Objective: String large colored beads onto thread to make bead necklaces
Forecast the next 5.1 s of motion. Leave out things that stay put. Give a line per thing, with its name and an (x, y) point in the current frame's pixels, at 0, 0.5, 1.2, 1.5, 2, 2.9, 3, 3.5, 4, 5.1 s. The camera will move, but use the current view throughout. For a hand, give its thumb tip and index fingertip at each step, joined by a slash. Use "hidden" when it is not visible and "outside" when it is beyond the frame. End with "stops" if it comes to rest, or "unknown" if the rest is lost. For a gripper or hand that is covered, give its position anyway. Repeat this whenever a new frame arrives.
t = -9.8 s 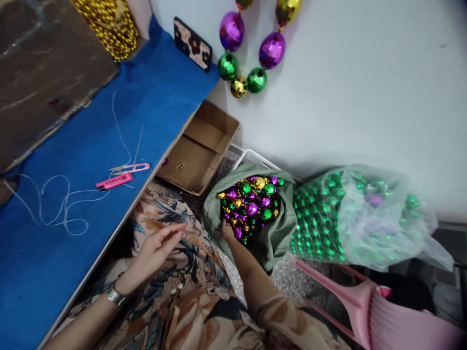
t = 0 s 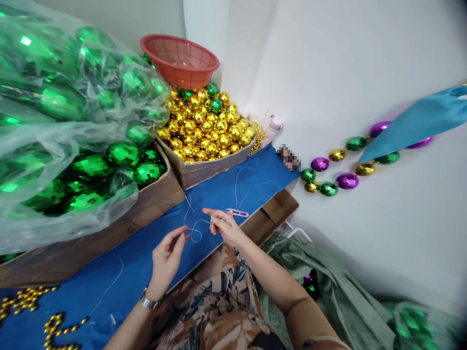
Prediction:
long metal needle: hidden hidden (251, 189) (231, 184) (163, 263) (161, 280) (160, 280) (159, 282) (158, 282) (72, 339)
white thread: (196, 224) (204, 208) (203, 215) (216, 227) (194, 232) (189, 234) (189, 232) (188, 236) (188, 235) (174, 233)
long strand of small gold beads: (36, 316) (36, 316) (36, 316) (36, 316) (36, 316) (36, 316) (36, 316) (36, 316) (36, 316) outside
left hand: (186, 237)/(187, 229) (210, 215)/(220, 210) (244, 197)/(242, 199) (227, 194)/(228, 191) (180, 252)/(181, 248) (180, 268)/(180, 272) (179, 268)/(181, 267) (174, 271)/(181, 260) (175, 272)/(181, 260) (110, 261)/(115, 262)
right hand: (211, 218)/(209, 223) (230, 221)/(228, 227) (227, 243)/(223, 233) (231, 232)/(226, 234) (206, 239)/(201, 242) (185, 266)/(184, 264) (186, 263)/(186, 263) (182, 270)/(176, 270) (182, 270)/(173, 271) (135, 260)/(136, 259)

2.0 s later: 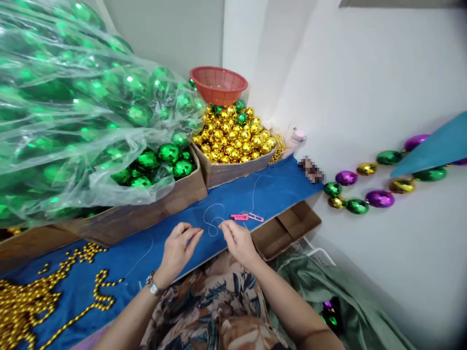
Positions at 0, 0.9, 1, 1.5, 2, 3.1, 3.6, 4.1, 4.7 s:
long metal needle: (191, 231) (193, 237) (193, 237) (195, 239) (195, 239) (176, 250) stops
white thread: (213, 221) (208, 221) (208, 220) (206, 221) (207, 221) (192, 218) (197, 217) stops
long strand of small gold beads: (33, 306) (33, 306) (33, 306) (33, 306) (33, 306) outside outside outside outside
left hand: (201, 233)/(202, 232) (201, 244)/(200, 249) (199, 244)/(201, 245) (196, 245)/(201, 240) (196, 247)/(201, 240) (151, 229)/(152, 232) (169, 226)/(168, 230) (175, 224)/(178, 231) (182, 233)/(180, 239)
right hand: (223, 226)/(219, 229) (205, 243)/(203, 242) (206, 241)/(205, 241) (203, 243)/(198, 243) (202, 245)/(195, 244) (169, 229)/(169, 230) (173, 221)/(172, 227) (176, 227)/(177, 233) (190, 221)/(190, 224)

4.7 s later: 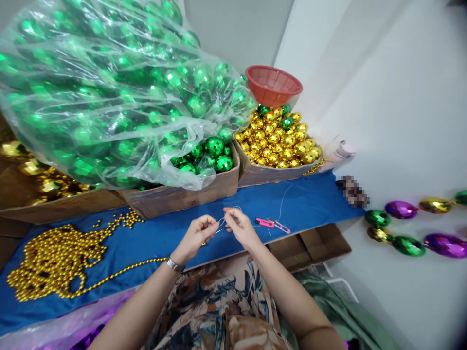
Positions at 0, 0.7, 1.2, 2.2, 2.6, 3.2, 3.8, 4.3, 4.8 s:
white thread: (235, 214) (228, 218) (226, 218) (222, 217) (224, 218) (227, 219) (226, 228) (232, 228) (239, 221)
long strand of small gold beads: (64, 262) (58, 260) (56, 264) (56, 264) (43, 266) (40, 269) (16, 277) (46, 257) (85, 253)
left hand: (220, 224)/(215, 229) (206, 222)/(204, 222) (210, 227)/(210, 233) (211, 230)/(213, 233) (212, 225)/(211, 231) (202, 231)/(204, 219) (177, 245)/(180, 242) unknown
right hand: (227, 214)/(225, 217) (222, 225)/(219, 231) (213, 235)/(205, 226) (214, 230)/(210, 229) (219, 217)/(216, 222) (239, 201)/(236, 205) (230, 214)/(233, 216) (240, 214)/(240, 215) (257, 226)/(259, 227)

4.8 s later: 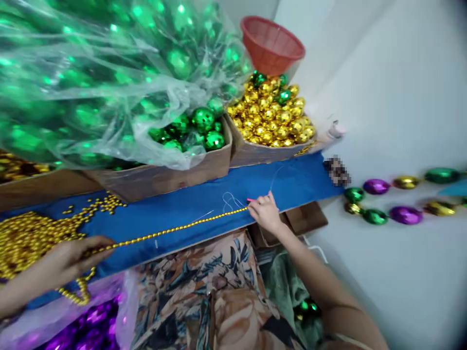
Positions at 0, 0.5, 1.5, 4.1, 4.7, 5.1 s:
pink thread snips: (270, 205) (270, 205) (270, 205) (270, 203) (204, 195) (234, 182)
white thread: (230, 202) (229, 204) (233, 204) (211, 191) (183, 194) (216, 192)
long strand of small gold beads: (44, 248) (98, 244) (38, 247) (47, 236) stops
right hand: (249, 206)/(250, 207) (262, 209)/(264, 209) (263, 212)/(266, 212) (271, 206)/(271, 203) (202, 200)/(205, 197) (232, 188)/(234, 184)

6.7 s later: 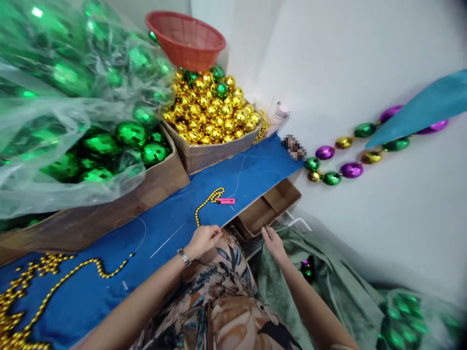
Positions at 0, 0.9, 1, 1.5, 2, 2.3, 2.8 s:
pink thread snips: (264, 229) (245, 216) (249, 202) (252, 192) stops
pink lighter: (226, 200) (226, 200) (226, 200) (225, 200) (244, 197) (237, 201) (237, 201)
white thread: (230, 231) (230, 220) (218, 214) (167, 207) (149, 203) (134, 185) (146, 230)
short strand of small gold beads: (207, 201) (215, 197) (219, 195) (203, 205) (194, 206) (183, 209) (179, 212)
left hand: (222, 232)/(221, 237) (226, 223)/(224, 227) (218, 217)/(216, 220) (165, 213)/(162, 214) (150, 207)/(147, 207) (131, 195)/(129, 194) (144, 230)/(147, 229)
right hand: (261, 225)/(258, 227) (245, 218)/(244, 213) (249, 206)/(249, 200) (228, 203)/(228, 197) (244, 198)/(245, 193) (193, 229)/(190, 228) (174, 243)/(175, 243)

